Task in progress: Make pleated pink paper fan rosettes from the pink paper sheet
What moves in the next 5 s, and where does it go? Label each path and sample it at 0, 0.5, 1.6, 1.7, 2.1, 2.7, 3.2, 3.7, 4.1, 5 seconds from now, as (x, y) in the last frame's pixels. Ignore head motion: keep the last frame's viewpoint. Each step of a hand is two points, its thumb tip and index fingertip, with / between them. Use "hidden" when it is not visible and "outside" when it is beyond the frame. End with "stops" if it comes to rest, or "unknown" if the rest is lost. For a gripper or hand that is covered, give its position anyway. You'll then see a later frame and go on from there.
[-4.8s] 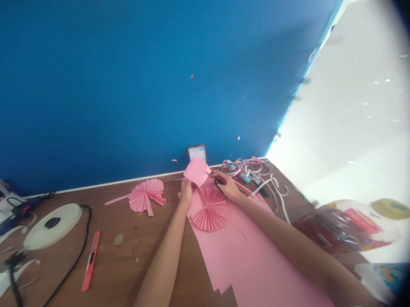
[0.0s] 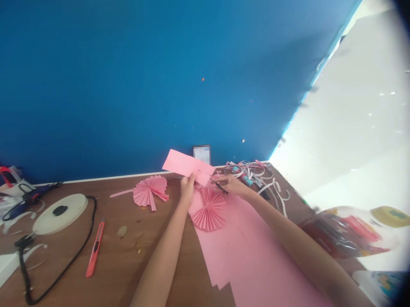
pink paper strip: (189, 167) (202, 173) (202, 174) (199, 172) (195, 171) (196, 171) (195, 172) (197, 170) (200, 172) (200, 174)
left hand: (195, 173)/(196, 176) (199, 176)/(198, 176) (196, 176)/(196, 176) (195, 174)/(196, 177) (196, 174)/(197, 177) (196, 174)/(196, 178) (197, 174)/(197, 178) (200, 175)/(201, 180) (204, 178)/(205, 183) (204, 179)/(205, 182)

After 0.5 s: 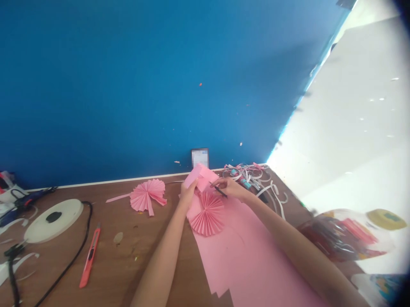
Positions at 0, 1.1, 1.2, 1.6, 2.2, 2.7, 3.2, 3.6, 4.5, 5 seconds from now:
left hand: (197, 179)/(197, 179) (194, 180)/(195, 180) (193, 178)/(194, 181) (194, 178)/(195, 181) (194, 178)/(195, 182) (195, 178)/(196, 181) (198, 179)/(200, 184) (203, 182)/(203, 187) (202, 183)/(203, 186) (196, 179)/(198, 183)

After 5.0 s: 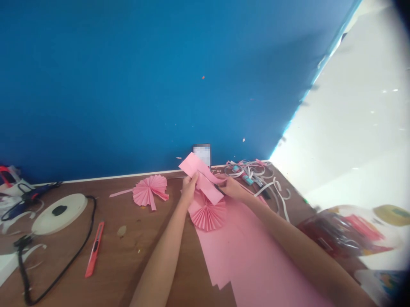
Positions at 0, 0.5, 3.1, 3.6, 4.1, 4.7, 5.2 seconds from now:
black-handled scissors: (217, 186) hidden hidden hidden hidden (230, 171) (230, 165)
pink paper strip: (201, 177) (206, 181) (211, 190) (212, 191) (209, 185) (203, 178) (201, 182)
pink paper strip offcut: hidden hidden (223, 185) (222, 187) (254, 182) stops
left hand: (198, 174)/(199, 178) (204, 179)/(206, 178) (204, 178)/(208, 179) (204, 179)/(208, 180) (197, 175)/(198, 175) (199, 175)/(199, 174) (195, 176)/(195, 174)

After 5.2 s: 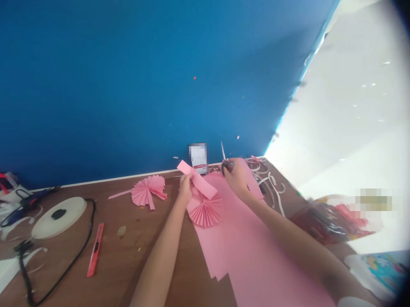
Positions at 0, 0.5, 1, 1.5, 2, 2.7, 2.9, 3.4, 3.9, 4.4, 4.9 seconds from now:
black-handled scissors: (225, 162) (224, 178) (222, 176) hidden hidden hidden hidden hidden hidden hidden hidden
pink paper strip: (198, 180) (198, 181) (204, 181) (208, 185) (213, 180) (204, 175) (205, 176) (208, 180) stops
left hand: (192, 174)/(192, 172) (194, 175)/(195, 174) (200, 175)/(200, 172) (204, 179)/(204, 176) (203, 176)/(208, 175) (202, 176)/(206, 176) (205, 178)/(208, 175) (212, 180)/(214, 176) (212, 186)/(213, 187) (214, 183)/(215, 191) (213, 185)/(211, 194)
right hand: (224, 166)/(227, 161) (229, 180)/(226, 183) (225, 177)/(221, 177) (210, 179)/(209, 179) (217, 172)/(216, 172) (215, 175)/(211, 171) (213, 174)/(213, 165) (212, 174)/(211, 171) (214, 175)/(211, 173) (213, 171)/(219, 180) (215, 170)/(214, 174)

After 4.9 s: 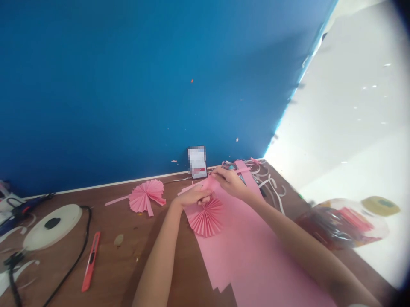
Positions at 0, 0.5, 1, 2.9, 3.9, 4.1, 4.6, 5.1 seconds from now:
pink paper strip: (209, 183) (204, 190) (207, 185) (210, 180) (213, 176) stops
left hand: (212, 190)/(211, 199) (205, 201)/(209, 199) (203, 193)/(206, 193) (215, 181)/(215, 178) (212, 178)/(214, 186) (213, 178)/(214, 187) (213, 179)/(214, 188) (216, 183)/(217, 189)
right hand: (215, 174)/(213, 179) (213, 180)/(207, 182) (215, 180)/(207, 179) (214, 173)/(216, 175) (219, 168)/(218, 171) (220, 167)/(218, 165) (217, 171)/(216, 173) (219, 170)/(218, 173)

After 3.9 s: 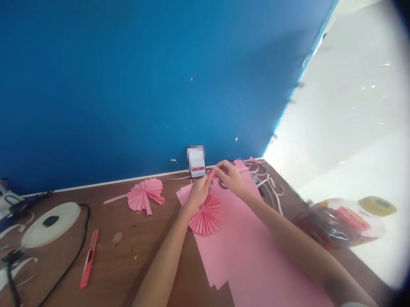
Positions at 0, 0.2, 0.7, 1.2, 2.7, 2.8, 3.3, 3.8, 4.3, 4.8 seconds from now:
left hand: (211, 178)/(212, 185) (212, 178)/(213, 186) (211, 178)/(212, 187) (215, 183)/(215, 188) (214, 182)/(215, 193) (214, 182)/(215, 194) (213, 187)/(217, 196) (214, 192)/(216, 193) (210, 186)/(210, 195) (206, 187)/(206, 194)
right hand: (217, 168)/(217, 170) (218, 167)/(217, 165) (215, 170)/(214, 172) (217, 169)/(217, 172) (215, 174)/(217, 183) (216, 172)/(219, 181) (226, 161)/(217, 163) (212, 176)/(211, 181) (211, 182)/(209, 185) (209, 185)/(206, 188)

